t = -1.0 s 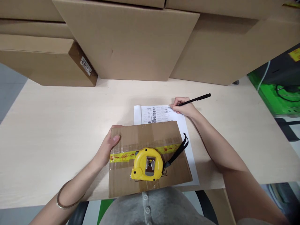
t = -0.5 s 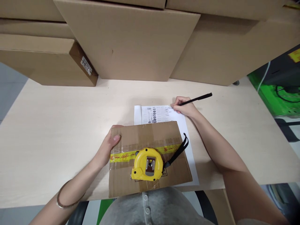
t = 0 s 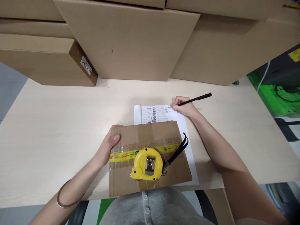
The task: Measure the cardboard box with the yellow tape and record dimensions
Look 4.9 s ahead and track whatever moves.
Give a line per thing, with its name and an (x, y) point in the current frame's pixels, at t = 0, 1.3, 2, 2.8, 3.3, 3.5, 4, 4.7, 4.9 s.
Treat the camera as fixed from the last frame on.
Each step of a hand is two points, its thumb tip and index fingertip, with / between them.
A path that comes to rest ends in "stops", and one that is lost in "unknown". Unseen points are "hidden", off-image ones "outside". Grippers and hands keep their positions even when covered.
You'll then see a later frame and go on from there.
small cardboard box with yellow tape: (149, 157) (149, 154) (147, 161) (148, 159) (149, 158) (149, 159) (147, 167) (149, 158) (148, 156)
yellow tape measure: (148, 164) (148, 164) (143, 164) (209, 143) (207, 150) (153, 151) (189, 187) (179, 154) (167, 110)
black pen: (194, 100) (160, 121) stops
left hand: (121, 133)/(124, 131) (121, 132)/(124, 130) (97, 145)/(116, 137) (111, 151)/(115, 138) (111, 151)/(115, 137) (96, 147)/(115, 136) (117, 164)/(120, 142) (150, 179)/(180, 185) (154, 181)/(178, 181)
right hand: (171, 106)/(178, 107) (174, 124)/(180, 127) (135, 186)/(127, 161) (203, 153)/(199, 140) (198, 158)/(195, 145) (158, 158)/(146, 150) (185, 192)/(177, 193) (190, 144)/(174, 163) (175, 108)/(162, 118)

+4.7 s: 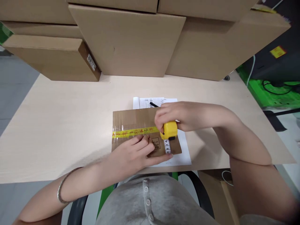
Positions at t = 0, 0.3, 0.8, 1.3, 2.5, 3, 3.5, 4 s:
small cardboard box with yellow tape: (144, 133) (144, 132) (145, 132) (144, 133) (145, 121) stops
yellow tape measure: (170, 130) (161, 96) (161, 94) hidden (173, 110) (150, 113) (201, 106) (153, 113)
left hand: (146, 151)/(170, 153) (149, 153)/(169, 152) (148, 152)/(168, 152) (151, 166)/(176, 165) (107, 124)/(112, 110) (107, 119)/(109, 113) (107, 119)/(110, 112) (105, 120)/(112, 110)
right hand: (178, 120)/(164, 134) (167, 94)/(156, 102) (165, 92)/(155, 97) unknown

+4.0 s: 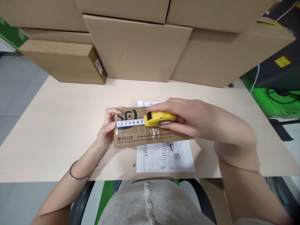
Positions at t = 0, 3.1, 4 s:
small cardboard box with yellow tape: (153, 126) (149, 142) (149, 142)
yellow tape measure: (159, 118) (146, 145) (146, 145)
left hand: (113, 124)/(119, 114) (128, 122)/(129, 119) (129, 122)/(130, 118)
right hand: (166, 126)/(147, 112) (170, 104)/(177, 107) (169, 106)/(177, 108)

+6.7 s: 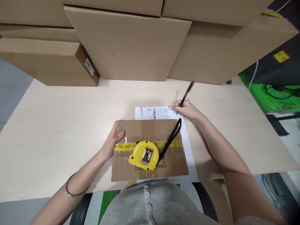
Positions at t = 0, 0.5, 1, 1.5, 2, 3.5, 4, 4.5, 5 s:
small cardboard box with yellow tape: (150, 149) (150, 146) (151, 148) (149, 149) (150, 148) (149, 152) (151, 147) (150, 147) (151, 160)
yellow tape measure: (145, 156) (145, 156) (145, 156) (141, 160) (145, 143) (188, 188) (169, 123) (165, 106) (179, 180)
black pen: (185, 96) (155, 109) (150, 117) stops
left hand: (126, 129)/(127, 124) (125, 129)/(129, 124) (107, 130)/(119, 123) (106, 136)/(123, 132) (117, 142)/(123, 134) (150, 191)/(154, 161) (146, 170)/(176, 174) (148, 172)/(176, 174) (145, 202)/(152, 178)
right hand: (171, 105)/(178, 110) (159, 114)/(163, 114) (149, 135)/(150, 119) (139, 171)/(137, 150) (149, 152)/(139, 136) (193, 176)/(181, 191) (175, 119)/(163, 126) (170, 105)/(160, 108) (190, 168)/(172, 175)

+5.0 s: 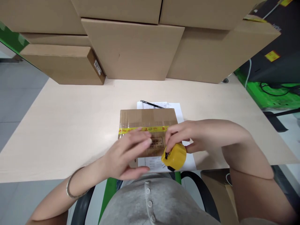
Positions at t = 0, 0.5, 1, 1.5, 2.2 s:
small cardboard box with yellow tape: (149, 133) (150, 133) (149, 121) (153, 125) (154, 126)
yellow tape measure: (174, 157) (186, 111) (206, 129) (133, 112) (213, 117)
left hand: (145, 168)/(149, 139) (118, 113)/(133, 120) (121, 120)/(120, 108) (100, 110)/(122, 110) (120, 123)/(122, 115)
right hand: (184, 147)/(168, 152) (187, 118)/(183, 114) (211, 140)/(201, 124) (141, 128)/(130, 110) (215, 124)/(209, 115)

